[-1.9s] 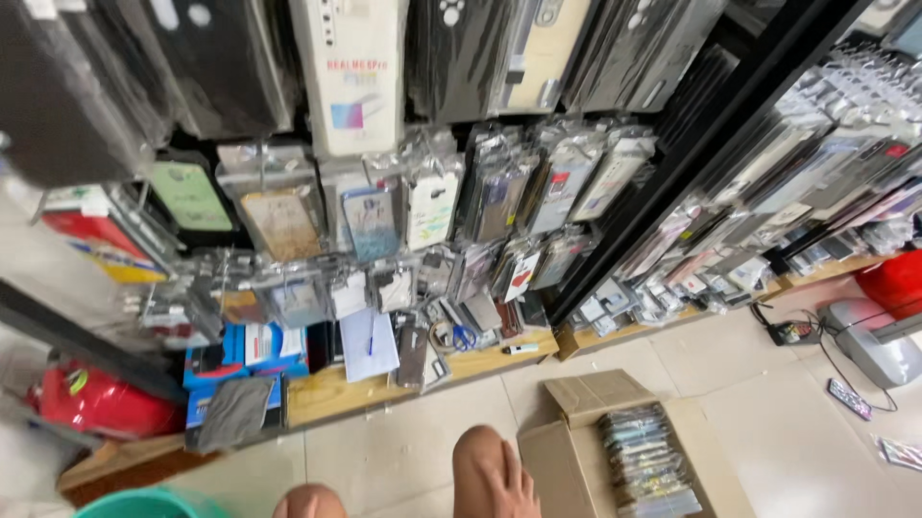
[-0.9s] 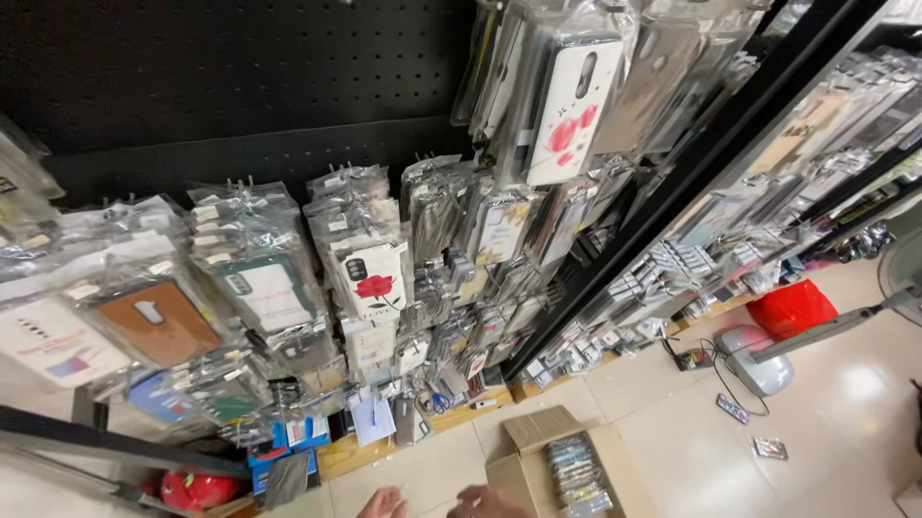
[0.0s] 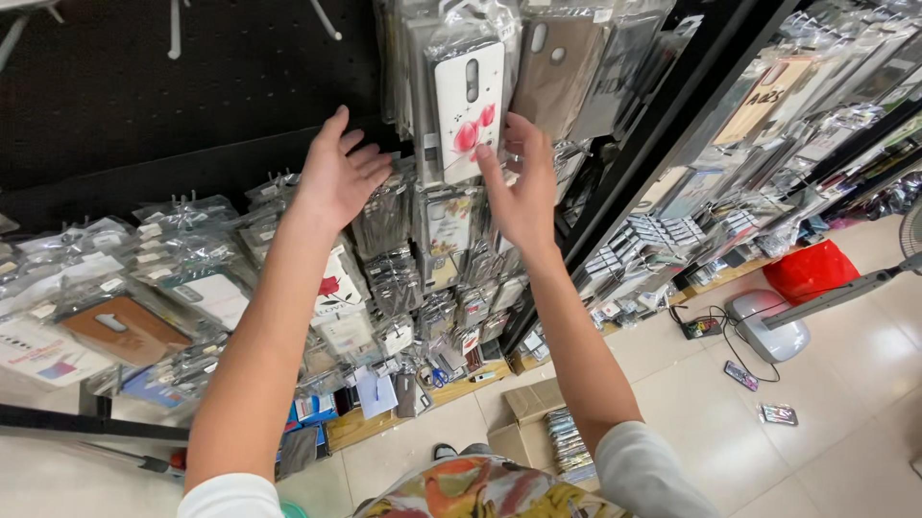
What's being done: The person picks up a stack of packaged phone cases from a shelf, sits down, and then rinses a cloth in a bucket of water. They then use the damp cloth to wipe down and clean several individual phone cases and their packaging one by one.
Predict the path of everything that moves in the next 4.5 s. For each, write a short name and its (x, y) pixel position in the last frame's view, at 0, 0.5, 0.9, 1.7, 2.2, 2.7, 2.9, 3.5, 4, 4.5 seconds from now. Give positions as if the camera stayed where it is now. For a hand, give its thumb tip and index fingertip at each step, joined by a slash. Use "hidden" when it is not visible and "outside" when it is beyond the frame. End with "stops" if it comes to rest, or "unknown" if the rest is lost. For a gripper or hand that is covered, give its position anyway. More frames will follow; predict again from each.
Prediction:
stack of packaged phone cases with a white floral case in front: (461, 98) (451, 97) (453, 99) (447, 88) (442, 86) (437, 90) (437, 94) (447, 107) (485, 130) (519, 138)
left hand: (349, 119)/(361, 136) (379, 97)/(395, 138) (400, 106)/(418, 141) (393, 107)/(415, 125) (391, 114)/(407, 131) (382, 113)/(367, 113) (388, 114)/(363, 97) (435, 153)/(377, 95) (473, 206)/(406, 124) (492, 251)/(423, 151)
right hand: (485, 153)/(507, 127) (459, 131)/(494, 116) (459, 138)/(476, 117) (441, 125)/(473, 110) (436, 118)/(463, 116) (435, 122)/(454, 107) (440, 123)/(449, 114) (452, 141)/(453, 144) (489, 183)/(484, 172) (524, 218)/(518, 189)

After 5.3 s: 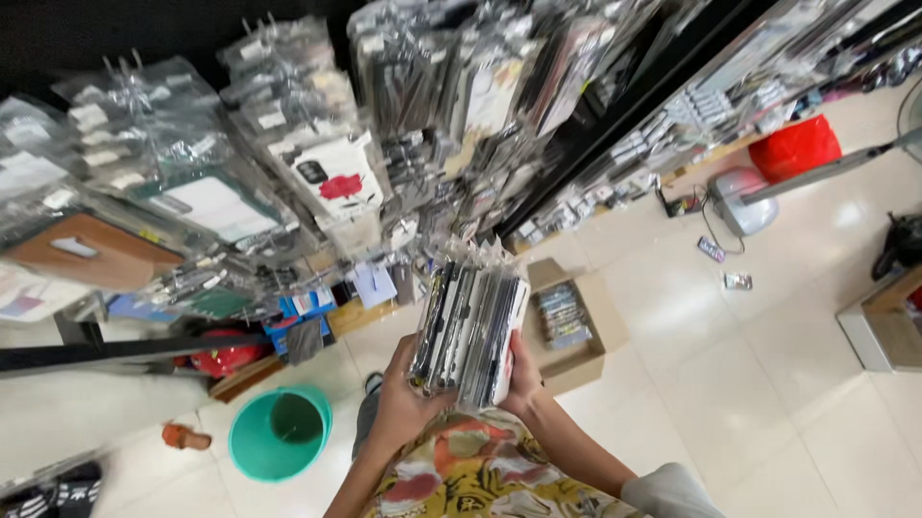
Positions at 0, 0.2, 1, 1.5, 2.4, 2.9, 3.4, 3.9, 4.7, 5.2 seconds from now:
stack of packaged phone cases with a white floral case in front: (468, 328) (435, 349) (402, 362) (389, 360) (420, 416) (412, 383) (364, 371) (358, 362) (327, 405) (327, 405)
gray cloth: (304, 340) (304, 340) (304, 340) (304, 340) (304, 340) (304, 340) (304, 340) (304, 340) (290, 377) (294, 425)
red plastic chair: hidden hidden (462, 471) (453, 435) (441, 431) stops
left hand: (460, 388)/(428, 329) (439, 409)/(407, 347) (468, 448)/(454, 423) (455, 427)/(450, 413) (423, 399)/(389, 378) (377, 419)/(358, 416) (365, 404)/(357, 403) (361, 399)/(357, 402) (365, 405)/(358, 406) (358, 405)/(350, 405)
right hand: (515, 334)/(486, 339) (488, 354)/(459, 362) (420, 356)/(405, 360) (403, 351)/(399, 352) (432, 351)/(420, 368) (427, 343)/(419, 352) (372, 363)/(378, 364) (369, 358)/(388, 348) (302, 363)/(299, 359) (308, 387)/(316, 373)

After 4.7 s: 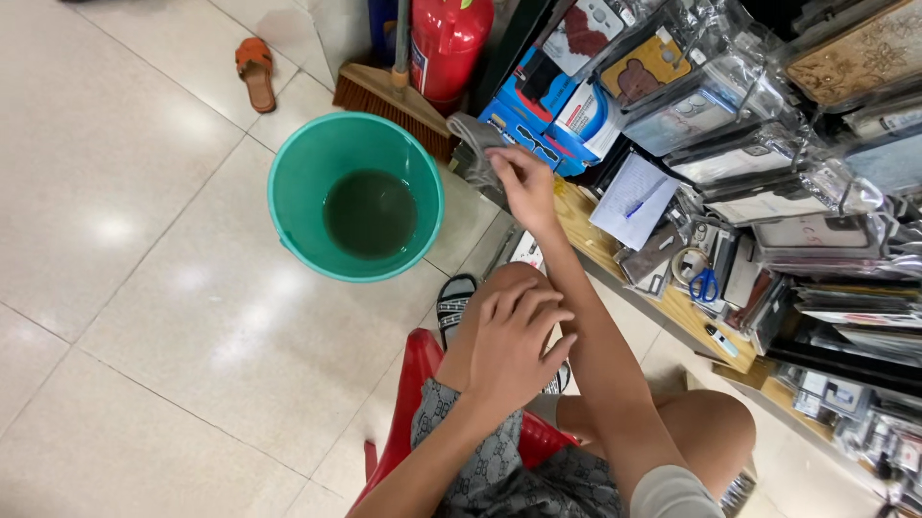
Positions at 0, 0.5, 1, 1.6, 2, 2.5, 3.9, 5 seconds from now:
gray cloth: (478, 151) (365, 207) (365, 207) (365, 207) (365, 207) (509, 298) (542, 276) (513, 268)
green plastic bucket: (356, 197) (356, 197) (379, 196) (750, 256) outside outside outside outside
left hand: (576, 331)/(568, 317) (568, 316)/(558, 298) (563, 323)/(555, 313) (563, 339)/(552, 328) (521, 310)/(516, 293) (621, 417)/(618, 388) (567, 327)/(558, 325) (552, 324)/(531, 321)
right hand: (492, 161)/(492, 152) (441, 194)/(454, 194) (454, 202)/(463, 202) (775, 228)/(748, 239) (882, 465)/(849, 480) (687, 491)/(659, 490) (653, 499)/(634, 508) (658, 499)/(639, 504)

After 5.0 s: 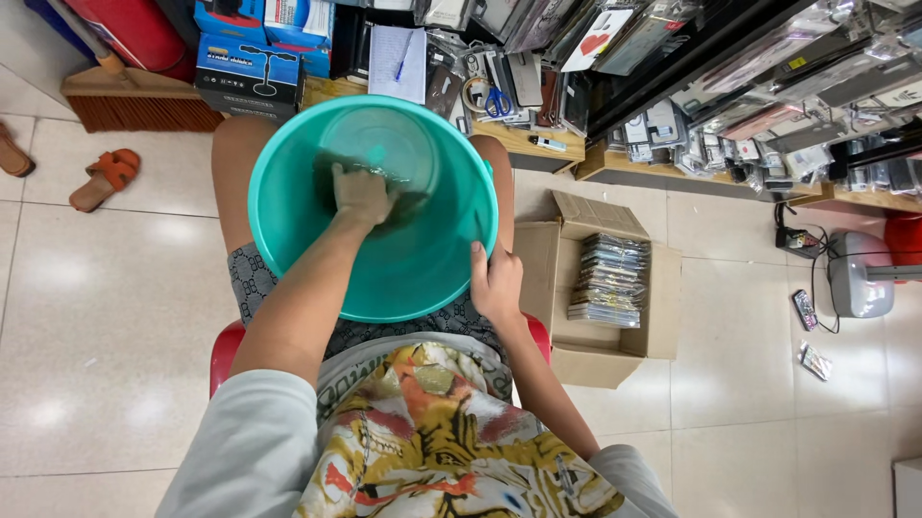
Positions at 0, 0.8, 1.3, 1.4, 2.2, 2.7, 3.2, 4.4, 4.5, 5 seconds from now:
gray cloth: (377, 194) (385, 204) (411, 203) (402, 202) (389, 159) (384, 207) (374, 210) (383, 181) (385, 178) (423, 143)
left hand: (396, 200)/(378, 208) (395, 211)/(388, 219) (407, 216)/(415, 208) (406, 216)/(407, 218) (383, 122)/(384, 152) (402, 216)/(395, 210) (398, 214)/(389, 227) (356, 154)/(373, 150) (356, 154)/(372, 151) (319, 172)/(339, 160)
right hand: (477, 242)/(476, 261) (477, 242)/(478, 259) (476, 245)/(475, 261) (477, 245)/(475, 261) (478, 245)/(475, 259) (477, 246)/(475, 260) (479, 243)/(479, 258) (387, 171)/(377, 155) (386, 171)/(379, 160) (462, 98)/(456, 107)

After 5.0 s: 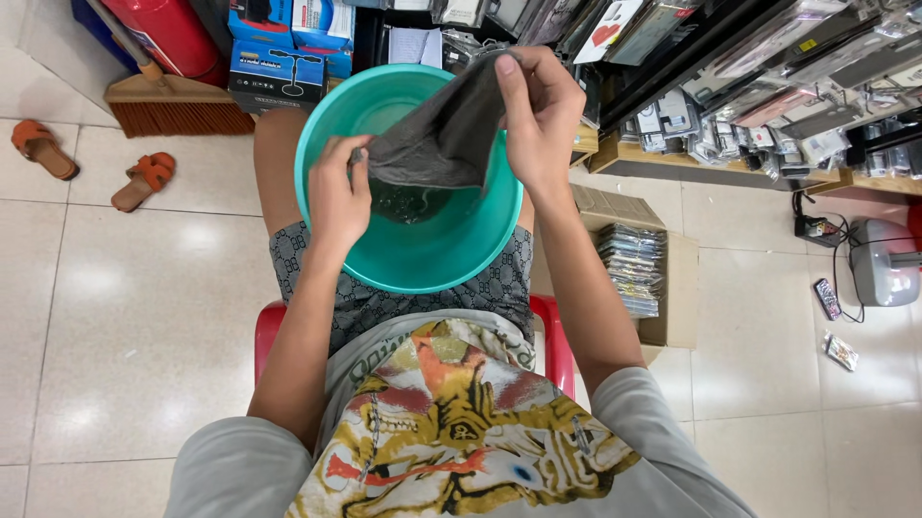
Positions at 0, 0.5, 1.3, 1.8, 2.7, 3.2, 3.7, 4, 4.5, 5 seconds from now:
gray cloth: (444, 137) (440, 135) (412, 157) (416, 161) (414, 170) (400, 172) (392, 162) (386, 170) (394, 165) (417, 185)
left hand: (360, 150)/(377, 139) (473, 180)/(448, 129) (391, 137)/(397, 127) (408, 130)/(417, 120) (399, 154)/(415, 155) (372, 152)/(361, 140) (346, 137)/(373, 139) (371, 160)/(384, 153) (369, 141)/(378, 139) (369, 127)/(407, 154)
right hand: (497, 66)/(491, 77) (451, 95)/(450, 107) (493, 185)/(490, 191) (444, 152)/(439, 120) (447, 115)/(438, 103) (451, 144)/(450, 139) (426, 130)/(424, 122) (396, 140)/(392, 117) (410, 133)/(410, 111) (432, 135)/(405, 150)

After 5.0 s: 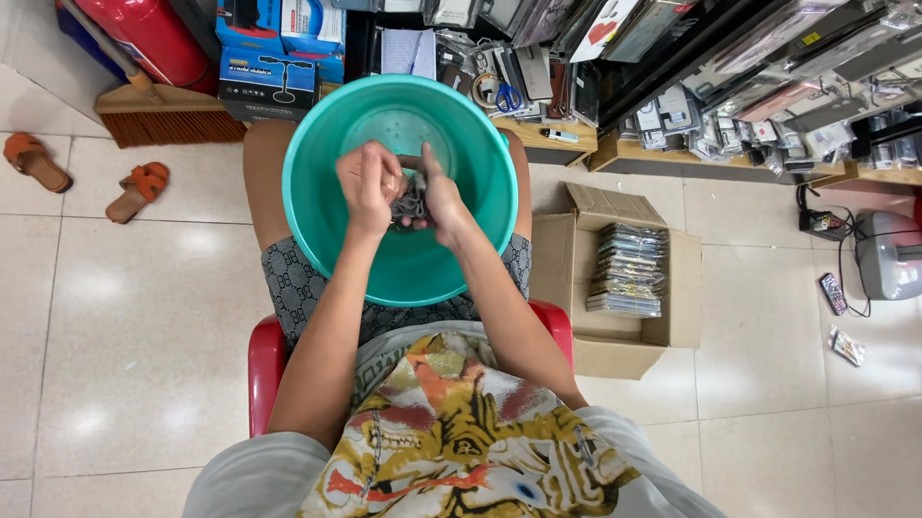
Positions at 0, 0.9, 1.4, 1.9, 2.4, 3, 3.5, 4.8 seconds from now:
gray cloth: (409, 200) (397, 188) (394, 189) (412, 184) (402, 180) (404, 183) (406, 187) hidden
left hand: (356, 146)/(398, 171) (366, 162)/(382, 163) (341, 157)/(364, 160) (389, 152)/(400, 150) (386, 163)/(400, 157) (402, 159)/(407, 170) (357, 141)/(381, 135) (445, 194)/(456, 215)
right hand: (424, 148)/(398, 163) (406, 160)/(408, 136) (415, 174)/(425, 150) (441, 158)/(438, 154) (398, 153)/(386, 134) (398, 172)/(378, 154) (426, 145)/(409, 155) (388, 242)/(402, 245)

